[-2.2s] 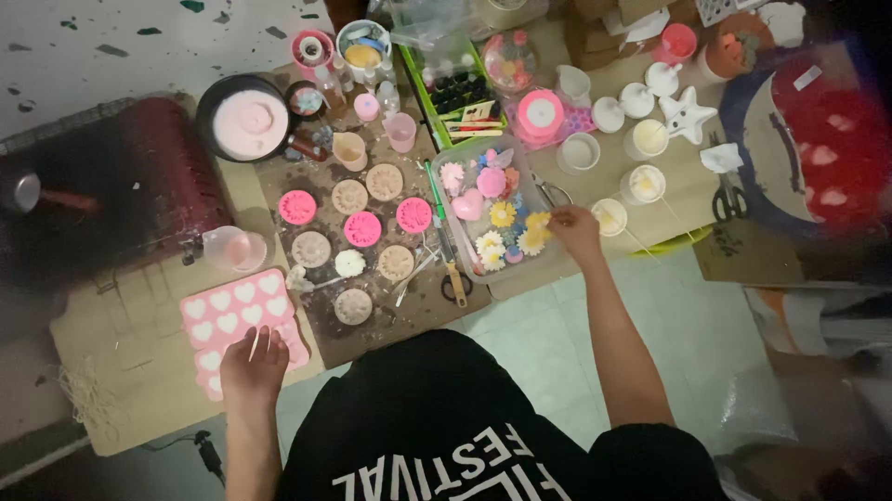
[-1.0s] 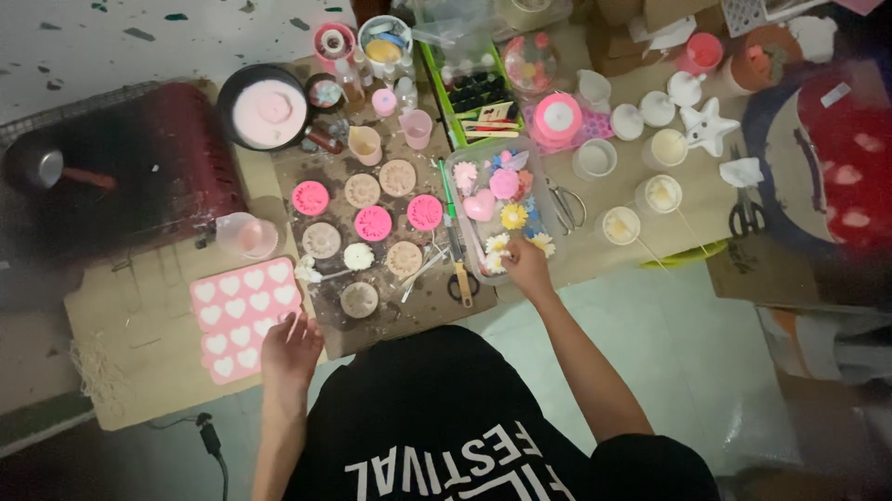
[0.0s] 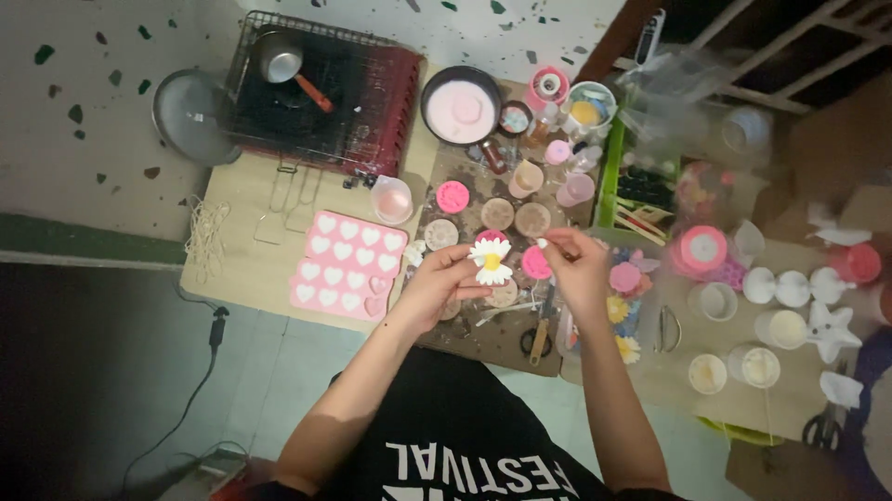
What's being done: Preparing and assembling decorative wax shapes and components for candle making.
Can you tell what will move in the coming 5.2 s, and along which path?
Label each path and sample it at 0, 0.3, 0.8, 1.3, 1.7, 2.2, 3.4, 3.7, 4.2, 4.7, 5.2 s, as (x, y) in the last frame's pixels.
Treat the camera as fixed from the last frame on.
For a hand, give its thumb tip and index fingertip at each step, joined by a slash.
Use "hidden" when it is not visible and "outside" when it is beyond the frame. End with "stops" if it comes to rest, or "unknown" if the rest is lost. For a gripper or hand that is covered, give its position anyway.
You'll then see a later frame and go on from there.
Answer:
white wax daisy: (491, 260) (472, 240) (477, 239) (523, 310) (605, 351) (606, 339) (601, 332) stops
left hand: (476, 260)/(491, 252) (442, 230)/(467, 235) (469, 246)/(478, 231) (506, 321)/(514, 300) (498, 320)/(500, 326) (482, 302)/(482, 295) (530, 343)/(531, 306) (509, 374)/(523, 364) (525, 400)/(529, 400) (684, 448)/(688, 468) (491, 436)/(481, 446)
right hand: (545, 243)/(544, 234) (556, 227)/(557, 223) (510, 259)/(516, 243) (512, 327)/(535, 298) (589, 363)/(616, 344) (595, 344)/(619, 329) (570, 352)/(543, 319) (494, 477)/(499, 442) outside outside outside

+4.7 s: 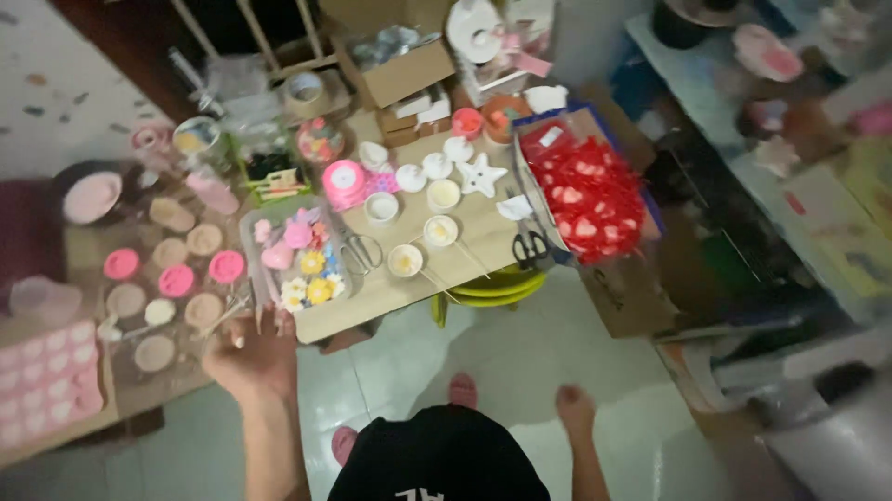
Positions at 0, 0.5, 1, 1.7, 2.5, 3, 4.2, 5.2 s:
white candle cup with yellow wax piece and stick: (406, 260) (406, 260) (406, 260) (414, 276) (436, 248) stops
white candle cup with yellow wax piece and stick: (440, 231) (440, 231) (440, 231) (440, 231) (480, 226) stops
white cup of plain cream wax: (443, 195) (443, 195) (443, 195) (443, 195) (443, 195) (431, 210) (195, 244) (191, 250)
left hand: (221, 331)/(235, 343) (289, 459)/(296, 475) (290, 458)/(309, 451) (237, 453)/(227, 470) (289, 444)/(272, 464) (286, 451)/(269, 467) outside (254, 444)/(240, 454)
right hand: (559, 389)/(563, 388) (518, 237)/(521, 223) (409, 300)/(415, 293) (408, 291)/(422, 246) (470, 238)/(481, 208) (427, 225)/(444, 184) (200, 261)/(199, 225) (430, 268)/(434, 226)

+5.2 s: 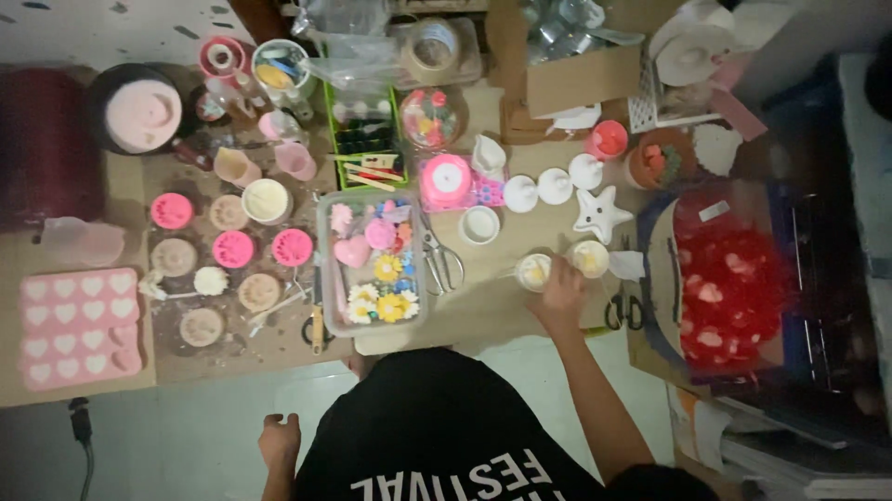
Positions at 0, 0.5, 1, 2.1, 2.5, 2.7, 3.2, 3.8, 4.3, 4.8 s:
white candle cup with yellow wax piece and stick: (535, 271) (532, 248) (541, 228) stops
empty white ribbed jar: (479, 224) (479, 224) (479, 224) (479, 224) (479, 224) (479, 224) (479, 224) (464, 219) (485, 255) (518, 303)
left hand: (294, 411)/(277, 413) (309, 451)/(289, 460) (315, 449)/(294, 459) (343, 353)/(340, 348) (292, 364)/(291, 357) (290, 376)/(290, 371) (298, 407)/(294, 402) (320, 376)/(313, 370) (448, 314)/(437, 278) (473, 325)/(494, 290)
right hand: (531, 297)/(555, 255) (524, 266)/(552, 217) (564, 263)/(573, 264) (371, 293)/(374, 290) (496, 279)/(501, 279) (531, 254)/(561, 241) (527, 243)/(560, 193) (455, 234)/(476, 185) (538, 247)/(485, 211) (509, 353)/(568, 289)

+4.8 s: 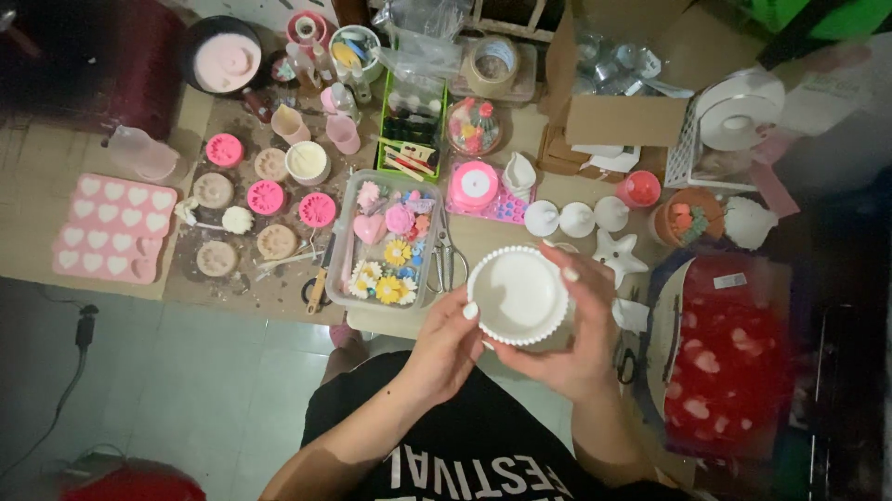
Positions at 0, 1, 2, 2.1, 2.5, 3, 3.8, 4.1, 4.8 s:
empty white ribbed jar: (517, 295) (521, 312) (497, 223) (510, 167) (506, 146) (481, 171) (493, 167) stops
pink silicone heart mold: (120, 203) (120, 203) (120, 203) (120, 203) (120, 203) (120, 203) (120, 203) (130, 207) (97, 200)
left hand: (470, 301)/(498, 280) (480, 340)/(505, 292) (415, 324)/(414, 313) (366, 383)/(358, 372) unknown
right hand: (496, 333)/(562, 269) (547, 403)/(590, 373) (495, 233)/(507, 204) (501, 164)/(523, 149) (483, 160)/(515, 120) (464, 196)/(479, 177) (419, 261)/(421, 255) (399, 291)/(399, 279) (344, 292)/(350, 278)

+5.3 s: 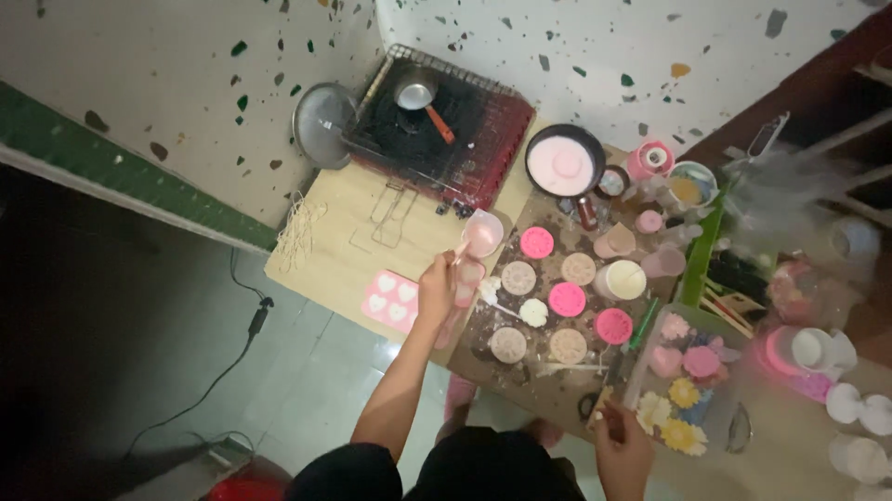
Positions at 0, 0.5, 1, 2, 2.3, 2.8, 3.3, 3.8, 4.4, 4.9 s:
pink silicone heart mold: (467, 276) (488, 243) (632, 352) outside outside outside (881, 493) outside outside outside
small white wax heart: hidden hidden hidden outside outside (880, 475) (794, 435) (872, 464) stops
left hand: (445, 272)/(444, 262) (456, 244)/(454, 241) (576, 292)/(559, 298) outside outside (802, 464)/(790, 467) (753, 441)/(744, 445) (827, 448)/(822, 442) (774, 421)/(776, 414) (802, 441)/(797, 435)
right hand: (600, 420)/(606, 407) (591, 412)/(596, 397) (674, 385)/(714, 365) outside/(872, 493) outside/(870, 491) (858, 472)/(830, 453) (780, 431)/(758, 433) (804, 440)/(812, 415) (840, 432)/(863, 447) (836, 463)/(834, 452)

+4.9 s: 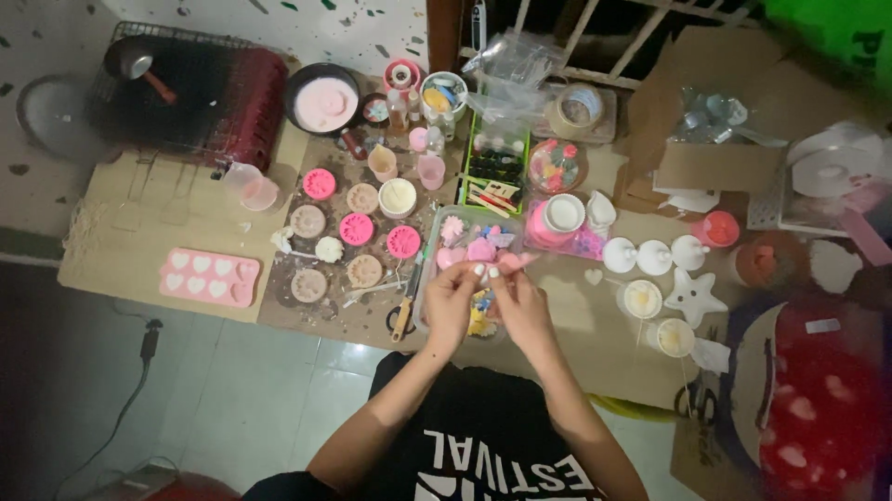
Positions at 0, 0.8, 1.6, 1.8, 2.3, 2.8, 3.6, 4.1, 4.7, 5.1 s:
pink silicone heart mold: (495, 271) (484, 270) (476, 276) (484, 276) (485, 267) (477, 263) (486, 273) (476, 275) (462, 289) (457, 295)
small white wax heart: hidden (493, 293) (560, 294) (587, 289) (602, 285) (602, 285) (602, 285) (602, 285) (602, 285) hidden
small white wax heart: hidden hidden hidden hidden hidden hidden (481, 299) (469, 302) (542, 294) (572, 281)
left hand: (476, 268)/(481, 266) (472, 267)/(477, 266) (466, 282)/(467, 267) (465, 281)/(468, 268) (457, 257)/(463, 254) (439, 247)/(445, 237) (474, 273)/(478, 263) (465, 271)/(478, 271) (451, 270)/(457, 261) (448, 279)/(451, 270)
right hand: (494, 275)/(505, 268) (504, 294)/(495, 279) (562, 294)/(561, 286) (583, 291)/(590, 290) (567, 282)/(570, 275) (501, 268)/(496, 262) (499, 265)/(493, 292) (496, 288)/(489, 291) (539, 295)/(537, 283) (565, 282)/(569, 276)

